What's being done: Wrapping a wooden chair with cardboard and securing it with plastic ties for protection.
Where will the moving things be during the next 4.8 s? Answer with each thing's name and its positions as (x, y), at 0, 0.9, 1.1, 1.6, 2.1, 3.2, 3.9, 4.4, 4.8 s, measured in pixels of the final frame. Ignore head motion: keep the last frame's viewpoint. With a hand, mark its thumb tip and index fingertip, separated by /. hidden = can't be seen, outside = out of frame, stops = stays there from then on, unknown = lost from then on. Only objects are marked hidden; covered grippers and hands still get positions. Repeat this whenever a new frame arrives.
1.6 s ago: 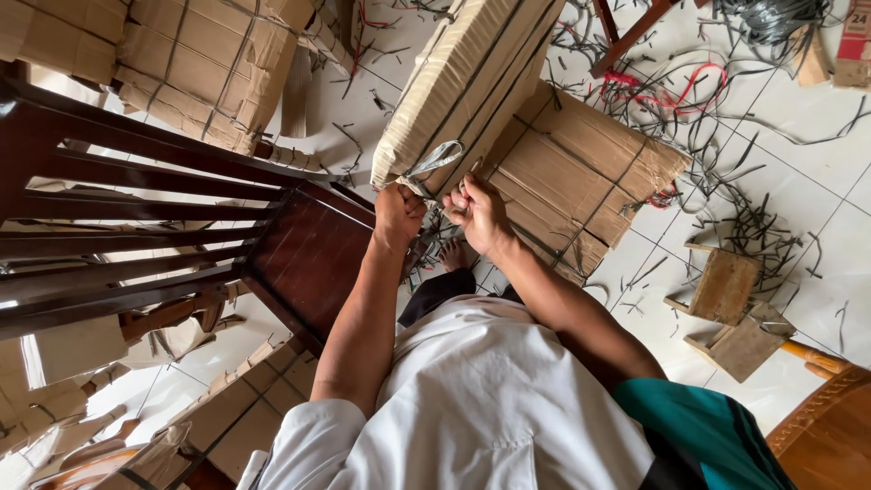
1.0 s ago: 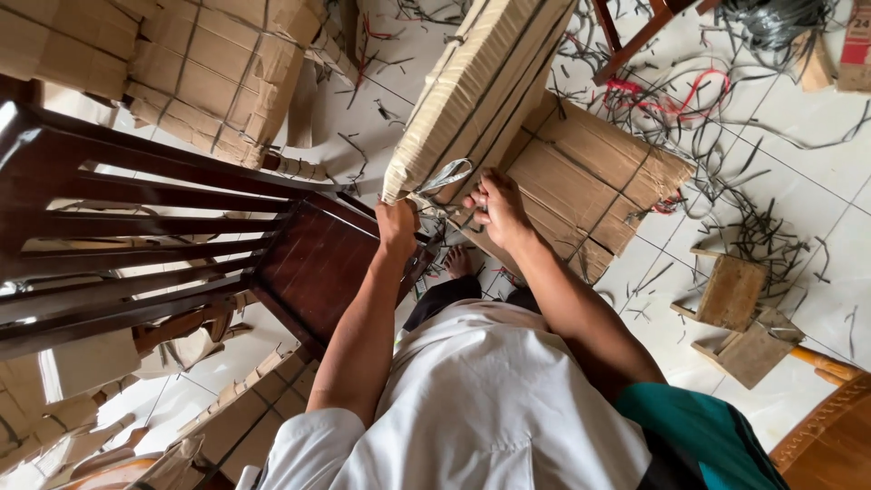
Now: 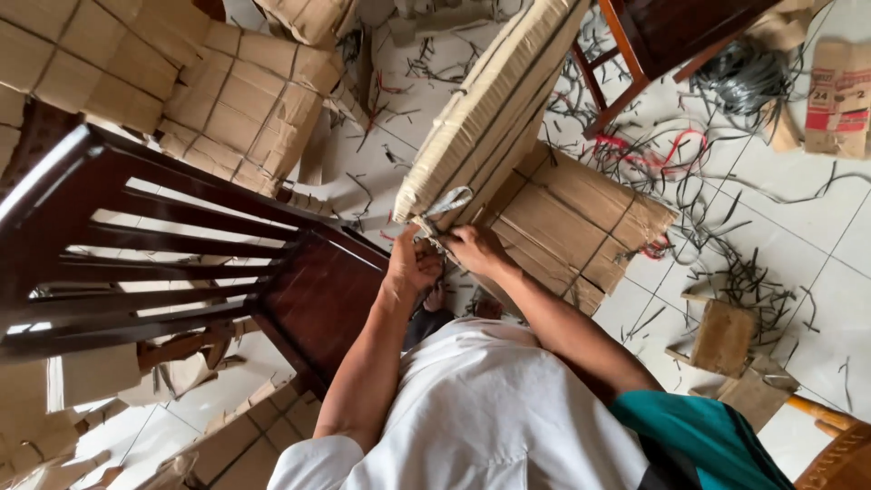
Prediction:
left hand: (419, 228)/(415, 251) (420, 238)/(424, 252) (423, 248)/(424, 246) (427, 259)/(425, 245) (417, 250)/(421, 245) (416, 257)/(422, 261) (397, 225)/(407, 222) (414, 219)/(423, 220) (404, 245)/(403, 222)
right hand: (440, 240)/(452, 254) (456, 254)/(451, 258) (438, 265)/(437, 267) (421, 247)/(418, 245) (428, 247)/(425, 243) (463, 218)/(461, 219) (456, 215)/(457, 223) (452, 222)/(445, 222) (449, 215)/(449, 219)

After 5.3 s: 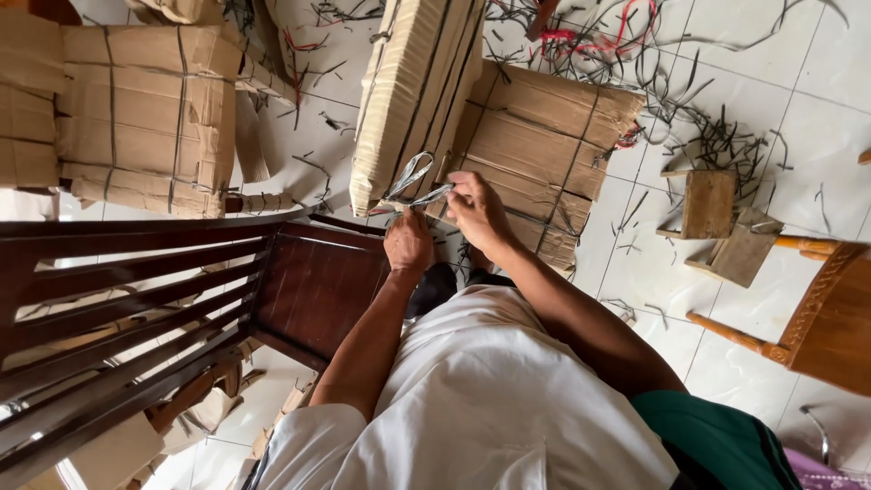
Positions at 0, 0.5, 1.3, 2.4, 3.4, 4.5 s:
knotted grey plastic tie: (419, 203) (415, 202) (421, 203) (422, 218) (411, 236) (411, 236)
left hand: (421, 212)/(413, 217) (425, 212)/(418, 226) (434, 213)/(426, 227) (444, 225)/(405, 225) (542, 315)/(537, 316) (638, 271)/(624, 263)
right hand: (449, 195)/(452, 180) (429, 187)/(429, 177) (424, 168)/(428, 166) (457, 202)/(463, 191) (618, 274)/(612, 271) (712, 210)/(703, 206)

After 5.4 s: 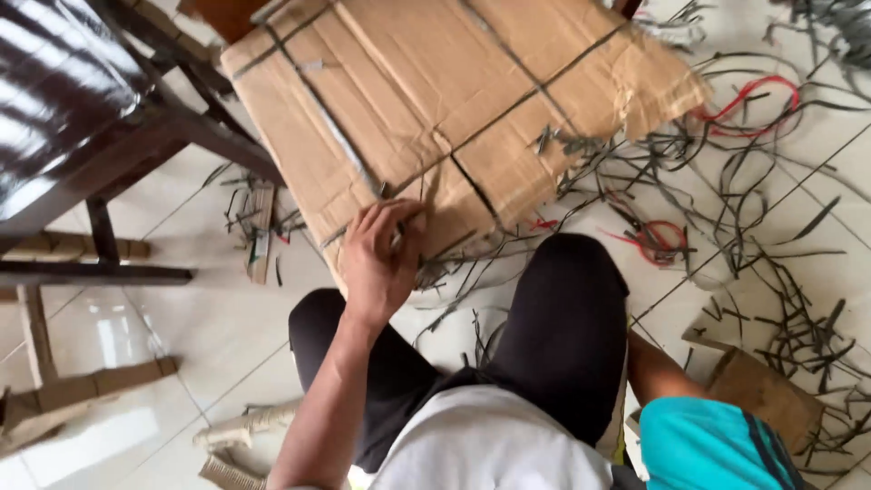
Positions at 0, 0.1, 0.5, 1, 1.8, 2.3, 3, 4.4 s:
long grey plastic strap: hidden hidden (669, 173) (588, 108) (319, 151) (326, 144) (359, 102) hidden
left hand: (416, 220)/(423, 207) (413, 224)/(423, 209) (385, 232)/(395, 216) (425, 242)/(355, 171) (198, 256)/(222, 270) (103, 289)/(117, 290) (137, 281)/(131, 243) unknown
right hand: (608, 257)/(603, 240) (610, 260)/(603, 244) (663, 184)/(670, 204) (578, 26)/(566, 67) (470, 53)/(489, 62) outside outside/(632, 48) unknown

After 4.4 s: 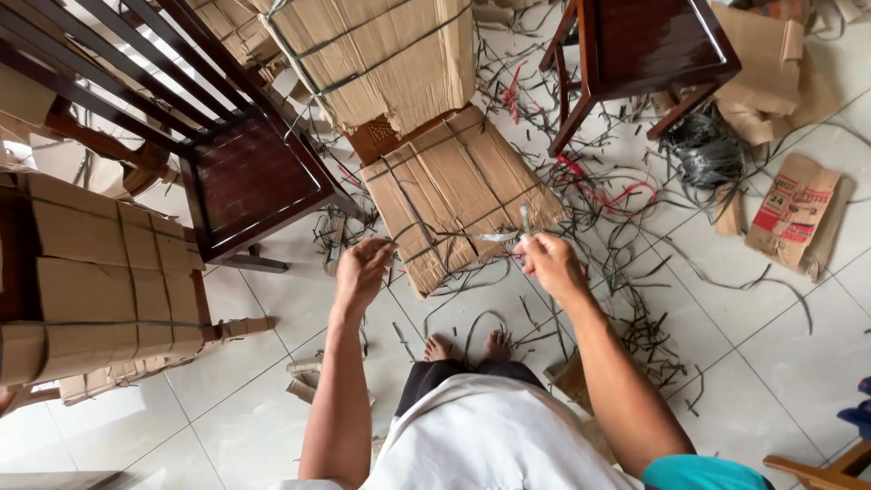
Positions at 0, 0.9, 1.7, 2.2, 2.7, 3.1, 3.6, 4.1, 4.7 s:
left hand: (391, 246)/(393, 244) (426, 273)/(408, 260) (425, 334)/(419, 329) (440, 326)/(435, 321) (563, 271)/(555, 271) (591, 261)/(582, 258) (610, 207)/(604, 208) (624, 191)/(612, 192) (749, 258)/(722, 254)
right hand: (528, 237)/(521, 252) (484, 283)/(486, 273) (544, 371)/(541, 369) (577, 372)/(572, 371) (678, 335)/(668, 333) (675, 362)/(668, 360) (709, 296)/(699, 300) (788, 224)/(773, 228) outside

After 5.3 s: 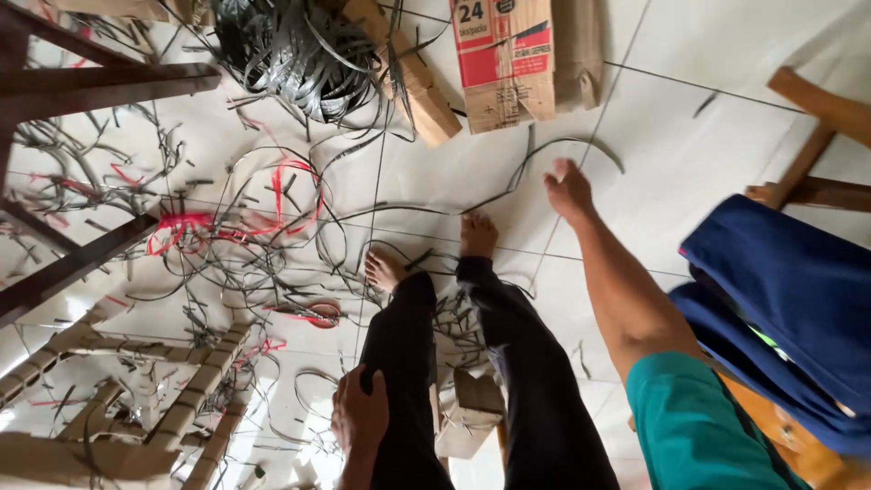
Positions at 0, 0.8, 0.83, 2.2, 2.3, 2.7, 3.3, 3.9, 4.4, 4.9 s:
flattened cardboard sheet with red print: (520, 57) (397, 70) (373, 106) outside outside outside outside outside outside outside
left hand: (375, 376)/(363, 369) (383, 371)/(342, 358) (385, 374)/(335, 361) outside outside outside outside outside outside outside
right hand: (546, 176)/(555, 166) (395, 247)/(393, 248) (371, 283)/(370, 289) outside outside outside outside outside outside outside

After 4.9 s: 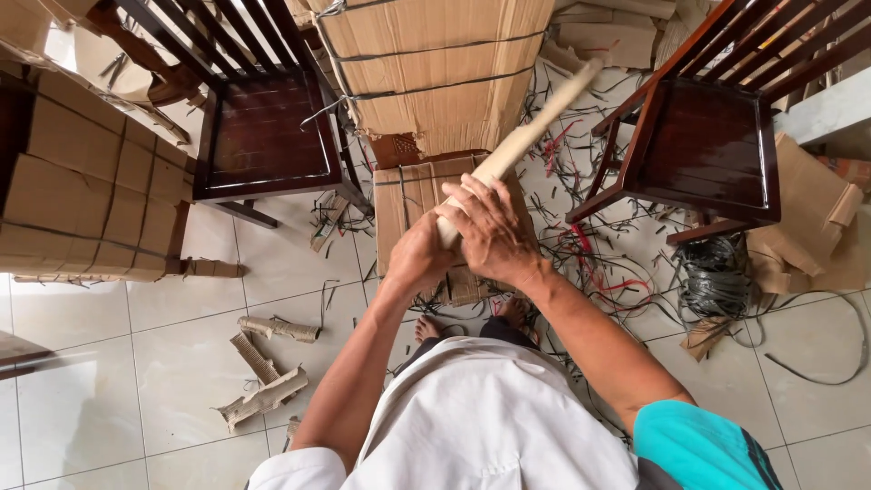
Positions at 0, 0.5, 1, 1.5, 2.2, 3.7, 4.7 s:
flattened cardboard sheet with red print: (510, 152) (417, 187) (424, 186) (479, 164) (454, 146) (440, 179) (437, 175)
left hand: (459, 262)/(446, 218) (370, 299)/(372, 272) (331, 317)/(359, 289) (348, 298)/(354, 271) (365, 251)/(357, 239) (376, 191)/(375, 196) (370, 193)/(354, 177)
right hand: (465, 237)/(441, 209) (506, 208)/(514, 211) (503, 218)/(470, 222) (532, 206)/(510, 202) (571, 192)/(572, 200) (521, 172)/(527, 163) (528, 171)/(533, 173)

